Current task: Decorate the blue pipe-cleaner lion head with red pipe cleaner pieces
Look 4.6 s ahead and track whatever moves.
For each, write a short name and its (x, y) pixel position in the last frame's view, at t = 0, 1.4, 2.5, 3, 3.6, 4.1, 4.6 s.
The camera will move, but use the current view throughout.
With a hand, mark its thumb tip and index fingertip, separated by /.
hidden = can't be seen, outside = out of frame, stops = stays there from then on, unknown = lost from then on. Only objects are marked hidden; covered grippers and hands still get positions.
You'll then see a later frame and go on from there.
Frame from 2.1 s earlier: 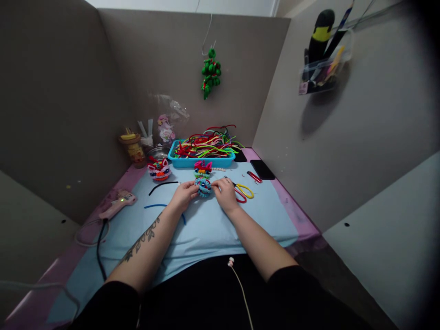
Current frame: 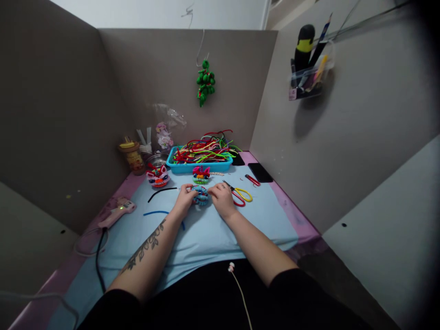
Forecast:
left hand: (199, 192)/(193, 186) (200, 194)/(191, 186) (200, 194)/(191, 186) (199, 191)/(191, 186) (200, 195)/(191, 184) (198, 193)/(188, 184) (193, 185)/(189, 183)
right hand: (211, 191)/(207, 193) (211, 191)/(207, 194) (211, 192)/(208, 194) (212, 191)/(209, 193) (212, 192)/(209, 194) (216, 190)/(212, 192) (221, 187)/(217, 188)

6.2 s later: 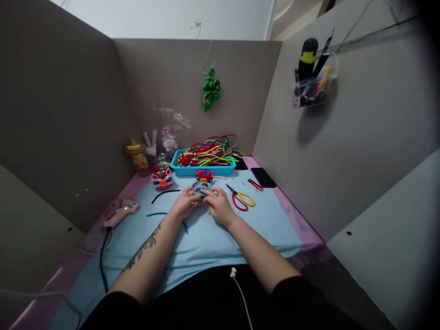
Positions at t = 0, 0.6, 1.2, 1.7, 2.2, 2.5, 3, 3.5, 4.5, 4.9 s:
blue pipe-cleaner lion head: (201, 190) (200, 190) (200, 194) (201, 192) (201, 197) (200, 197) (202, 198) stops
left hand: (202, 195)/(198, 188) (193, 190)/(196, 185) (196, 189)/(197, 184) (197, 190)/(196, 186) (195, 191)/(193, 188) (190, 191)/(191, 190) (199, 198)/(201, 191) (202, 196)/(201, 189) (200, 193)/(200, 195) (202, 195)/(201, 200)
right hand: (207, 202)/(203, 204) (220, 191)/(217, 190) (211, 198)/(207, 199) (212, 196)/(208, 197) (219, 191)/(218, 191) (218, 192)/(216, 193) (213, 197)/(211, 199) (213, 196)/(210, 198) (213, 196)/(208, 197) (210, 198)/(208, 200)

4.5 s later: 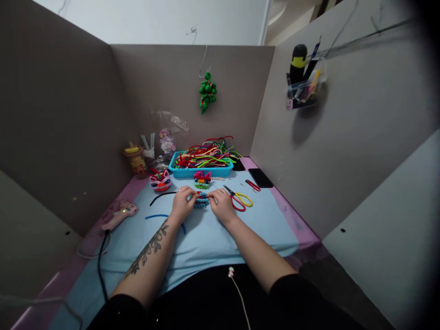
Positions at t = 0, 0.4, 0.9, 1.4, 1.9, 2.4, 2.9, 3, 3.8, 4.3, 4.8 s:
left hand: (198, 194)/(198, 197) (201, 196)/(199, 201) (200, 196)/(198, 201) (199, 195)/(196, 201) (203, 198)/(202, 204) (198, 194)/(197, 200) (202, 197)/(202, 201) (203, 198)/(204, 202) (201, 197)/(200, 202) (190, 190)/(189, 197) (197, 194)/(198, 194)

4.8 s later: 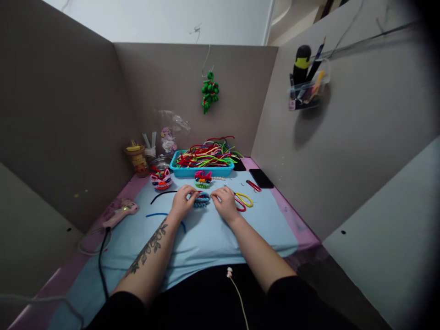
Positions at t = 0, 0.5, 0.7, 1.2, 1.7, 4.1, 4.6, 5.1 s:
left hand: (198, 193)/(198, 193) (198, 194)/(201, 197) (202, 198)/(203, 203) (199, 195)/(199, 201) (193, 192)/(193, 197) (159, 165)/(160, 165) (158, 161)/(161, 162) (162, 158)/(163, 158)
right hand: (212, 196)/(210, 198) (211, 196)/(209, 193) (205, 199)/(204, 200) (209, 198)/(207, 200) (218, 192)/(216, 192) (243, 188)/(244, 192) unknown

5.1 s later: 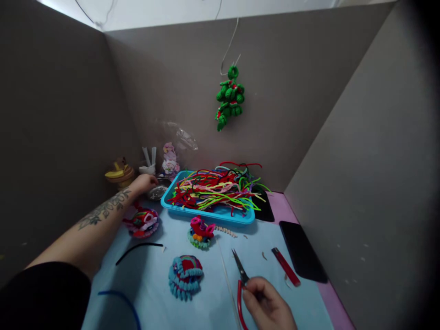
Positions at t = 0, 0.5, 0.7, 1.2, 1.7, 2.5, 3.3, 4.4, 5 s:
thin metal pin: hidden (258, 274) (256, 267) (255, 267) (257, 274) (254, 281) outside outside outside
left hand: (157, 185)/(157, 184) (162, 180)/(162, 178) (169, 177)/(170, 175) (160, 183)/(161, 183) (159, 185)/(159, 183) (157, 170)/(152, 164) outside outside outside
right hand: (245, 286)/(246, 292) (258, 281)/(262, 282) (261, 277)/(264, 277) (261, 275)/(262, 276) (264, 282)/(265, 284) (262, 291)/(262, 293) outside unknown

